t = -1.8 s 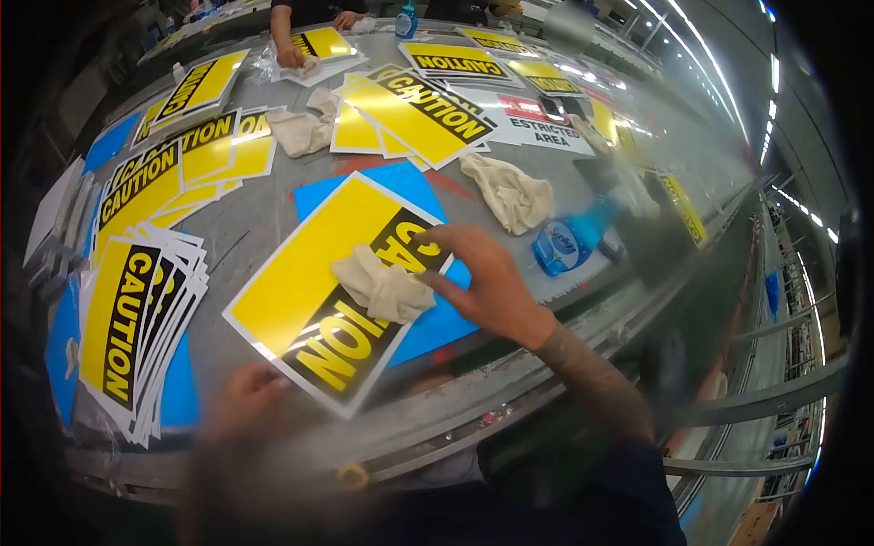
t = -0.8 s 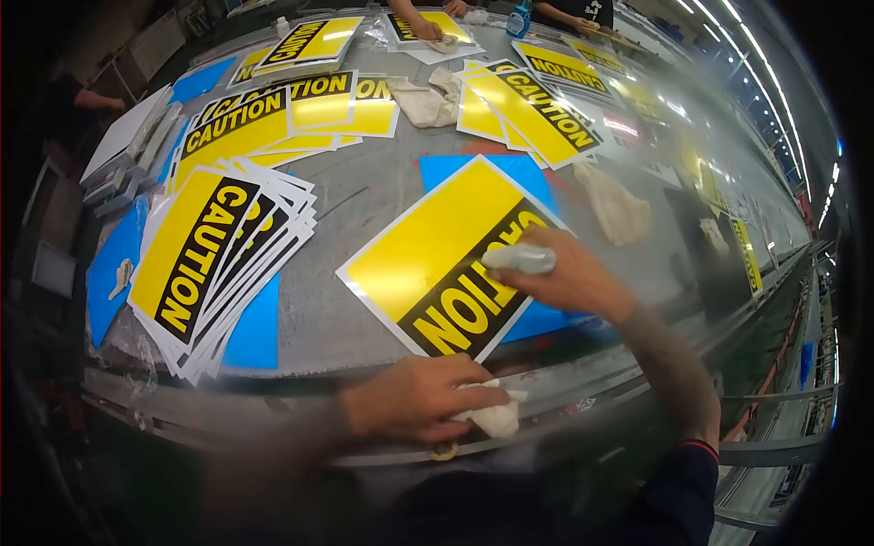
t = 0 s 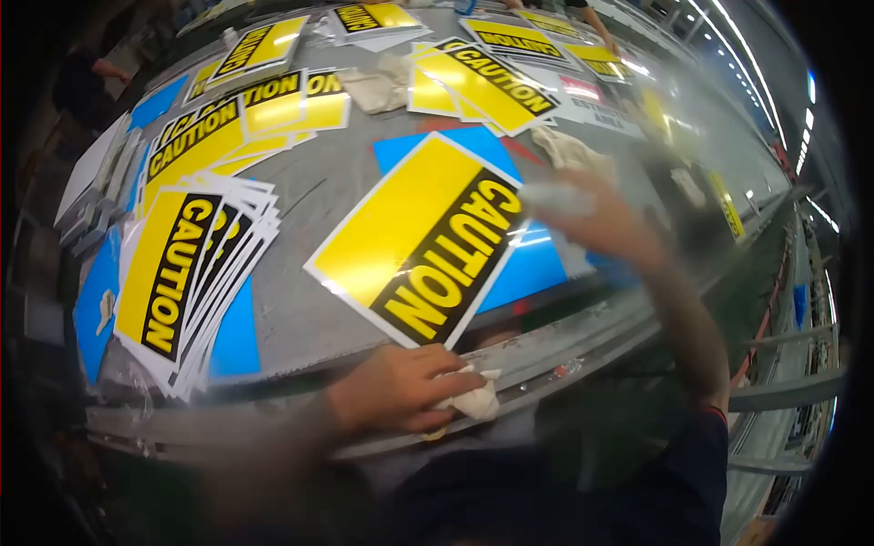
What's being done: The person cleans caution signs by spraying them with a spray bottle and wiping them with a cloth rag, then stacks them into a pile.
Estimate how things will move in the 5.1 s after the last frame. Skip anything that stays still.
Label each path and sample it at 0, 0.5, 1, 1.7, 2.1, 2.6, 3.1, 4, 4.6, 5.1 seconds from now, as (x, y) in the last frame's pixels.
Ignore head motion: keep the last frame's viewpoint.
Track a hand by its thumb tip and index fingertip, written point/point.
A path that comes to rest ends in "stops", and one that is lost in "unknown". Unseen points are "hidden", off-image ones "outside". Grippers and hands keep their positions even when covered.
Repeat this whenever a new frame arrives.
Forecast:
small cream cloth rag: (472, 393) (476, 388) (468, 340) (548, 246) (547, 238) (548, 240) (551, 238) (549, 243) (383, 275) (387, 226)
yellow caution sign: (421, 243) (421, 243) (421, 243) (421, 243) (421, 243) (421, 243) (426, 245) (407, 222) (416, 223) (418, 233)
left hand: (446, 411)/(480, 379) (443, 410)/(481, 374) (434, 358)/(462, 315) (421, 364)/(440, 345) (444, 373)/(469, 345) (442, 368)/(476, 327) (434, 363)/(474, 323) (362, 275)/(372, 265) (384, 310)/(386, 291) (385, 313)/(383, 288)
right hand: (532, 218)/(539, 200) (663, 148)/(653, 150) (685, 196)/(691, 182) (543, 237)/(539, 213) (544, 219)/(547, 188) (542, 220)/(543, 194) (543, 220)/(542, 191) (545, 231)/(542, 199) (399, 307)/(373, 275) (388, 251)/(367, 228)

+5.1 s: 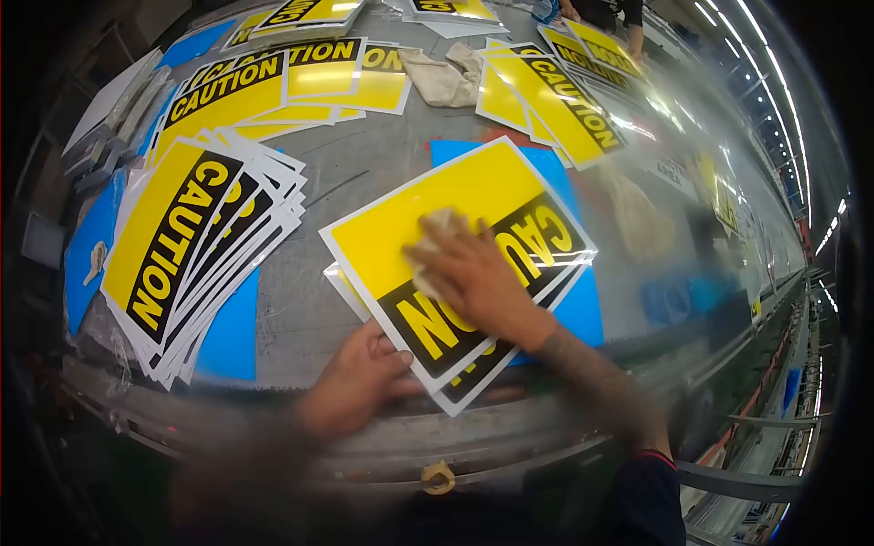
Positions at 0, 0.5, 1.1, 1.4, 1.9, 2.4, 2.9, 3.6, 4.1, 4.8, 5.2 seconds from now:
small cream cloth rag: (434, 250) (475, 294) (548, 242) (530, 247) (536, 216) (571, 245) (447, 247) (345, 275) (482, 163) (499, 161) (510, 191)
left hand: (414, 353)/(414, 319) (421, 354)/(422, 325) stops
right hand: (429, 279)/(410, 247) (479, 324)/(460, 288) (543, 264)/(541, 232) (524, 265)/(519, 240) (523, 228)/(522, 205) (568, 255)/(571, 227) (455, 267)/(449, 222) (372, 290)/(336, 260) (480, 183)/(472, 150) (495, 168)/(494, 142) (512, 208)/(513, 175)

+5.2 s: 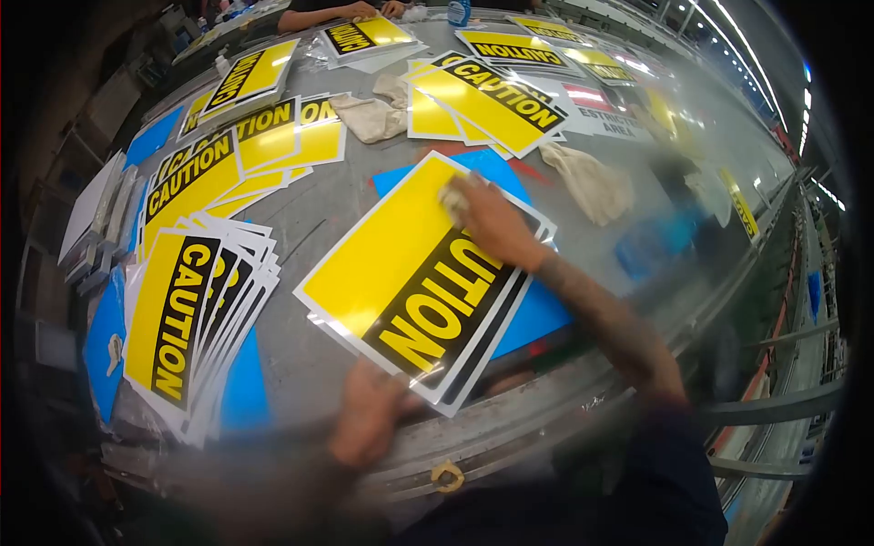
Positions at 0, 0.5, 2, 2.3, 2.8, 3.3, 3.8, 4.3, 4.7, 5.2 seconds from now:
small cream cloth rag: (453, 199) (354, 331) (388, 341) (414, 261) (454, 239) (483, 231) (481, 205) (402, 259) (347, 284) (354, 327)
yellow caution sign: (417, 269) (416, 265) (425, 252) (412, 256) (415, 266) (417, 256) (408, 260) (405, 260) (399, 260) (409, 248)
left hand: (407, 374)/(402, 346) (399, 363)/(399, 337) (407, 367)/(404, 335) (404, 372)/(401, 338) (404, 366)/(398, 326) (405, 368)/(393, 324) (404, 370)/(395, 325) (402, 367)/(395, 329) stops
right hand: (460, 215)/(451, 184) (374, 337)/(344, 314) (405, 355)/(369, 331) (423, 282)/(403, 259) (465, 265)/(449, 234) (489, 250)/(479, 222) (485, 214)/(476, 191) (414, 283)/(393, 260) (362, 306)/(334, 287) (370, 338)/(337, 328)

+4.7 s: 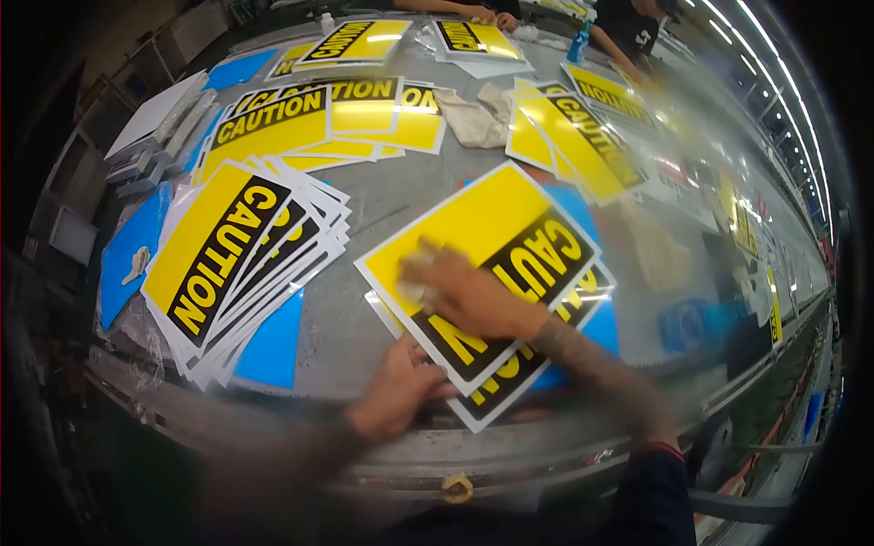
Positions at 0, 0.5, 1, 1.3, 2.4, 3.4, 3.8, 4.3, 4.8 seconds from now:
small cream cloth rag: (419, 277) (420, 322) (440, 337) (455, 344) (477, 305) (581, 254) (534, 221) (494, 174) (406, 243)
left hand: (447, 370)/(448, 333) (443, 369)/(445, 336) (452, 371)/(451, 335) (446, 368)/(453, 332) (444, 366)/(450, 342) (442, 369)/(450, 343) (439, 368)/(443, 348) (433, 372)/(436, 351) (440, 359)/(447, 338)
right hand: (428, 302)/(404, 275) (432, 337)/(402, 317) (455, 366)/(428, 340) (475, 368)/(446, 345) (486, 319)/(474, 289) (577, 265)/(584, 238) (533, 233)/(533, 203) (500, 184)/(492, 159) (416, 259)/(395, 231)

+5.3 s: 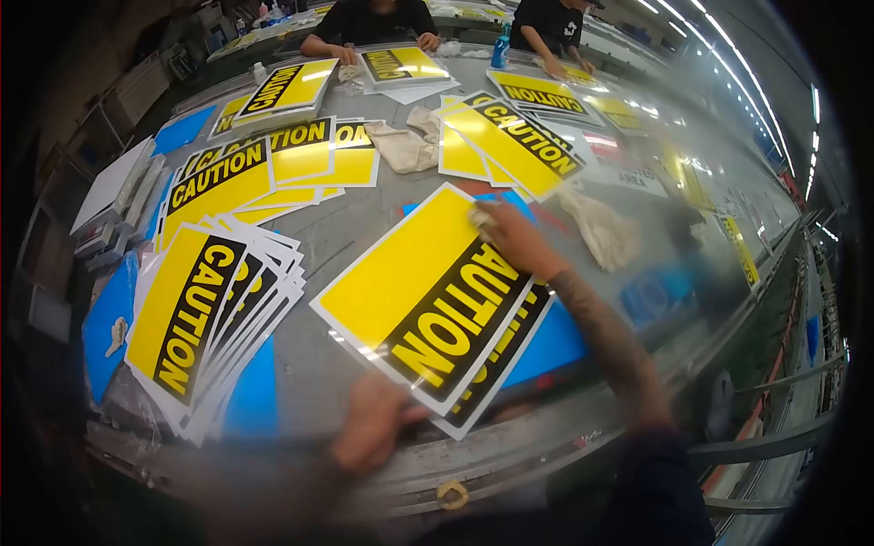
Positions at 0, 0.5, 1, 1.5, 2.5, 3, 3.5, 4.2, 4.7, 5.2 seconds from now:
small cream cloth rag: (482, 217) (447, 338) (448, 332) (451, 339) (419, 275) (496, 229) (512, 247) (465, 330) (442, 305) (476, 244)
yellow caution sign: (426, 292) (451, 286) (461, 277) (458, 276) (448, 288) (440, 294) (440, 293) (453, 297) (447, 296) (443, 297)
left hand: (408, 385)/(414, 364) (423, 394)/(420, 372) (401, 388)/(425, 367) (399, 383)/(427, 365) (432, 388)/(426, 365) (429, 390)/(422, 368) (425, 387)/(419, 368) (435, 389)/(426, 362) (429, 389)/(420, 365) (429, 395)/(420, 368)
right hand: (486, 228)/(477, 206) (460, 368)/(434, 339) (461, 369)/(436, 337) (463, 365)/(437, 335) (424, 294)/(409, 266) (495, 238)/(491, 216) (513, 264)/(507, 235) (478, 358)/(458, 325) (447, 332)/(431, 301) (482, 256)/(469, 229)

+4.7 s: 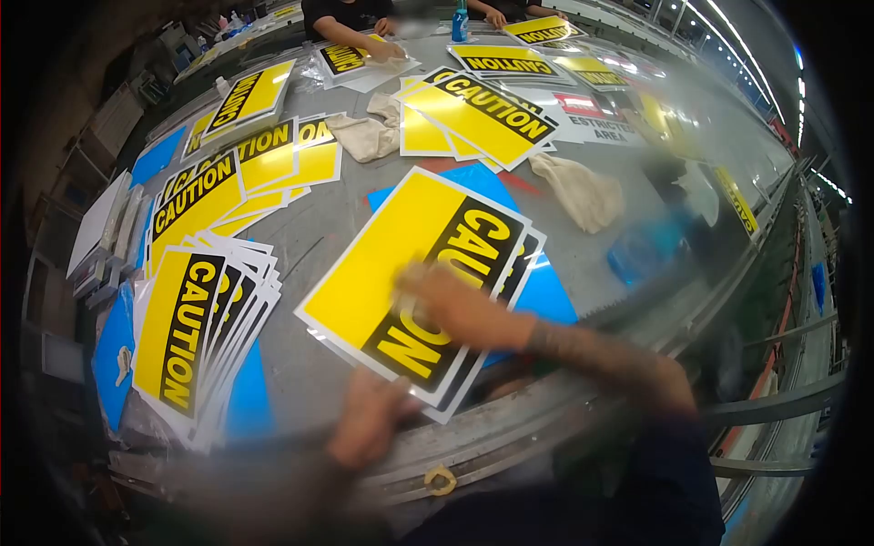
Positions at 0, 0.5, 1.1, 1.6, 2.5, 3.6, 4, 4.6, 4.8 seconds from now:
small cream cloth rag: (411, 289) (443, 222) (363, 319) (349, 267) (335, 316) (520, 183) (389, 343) (463, 225) (447, 263)
right hand: (419, 316)/(399, 287) (450, 234)/(434, 209) (386, 331)/(355, 311) (359, 288)/(340, 268) (344, 336)/(323, 317) (514, 179)/(515, 170) (408, 372)/(383, 346) (472, 244)/(460, 222) (456, 281)/(443, 256)

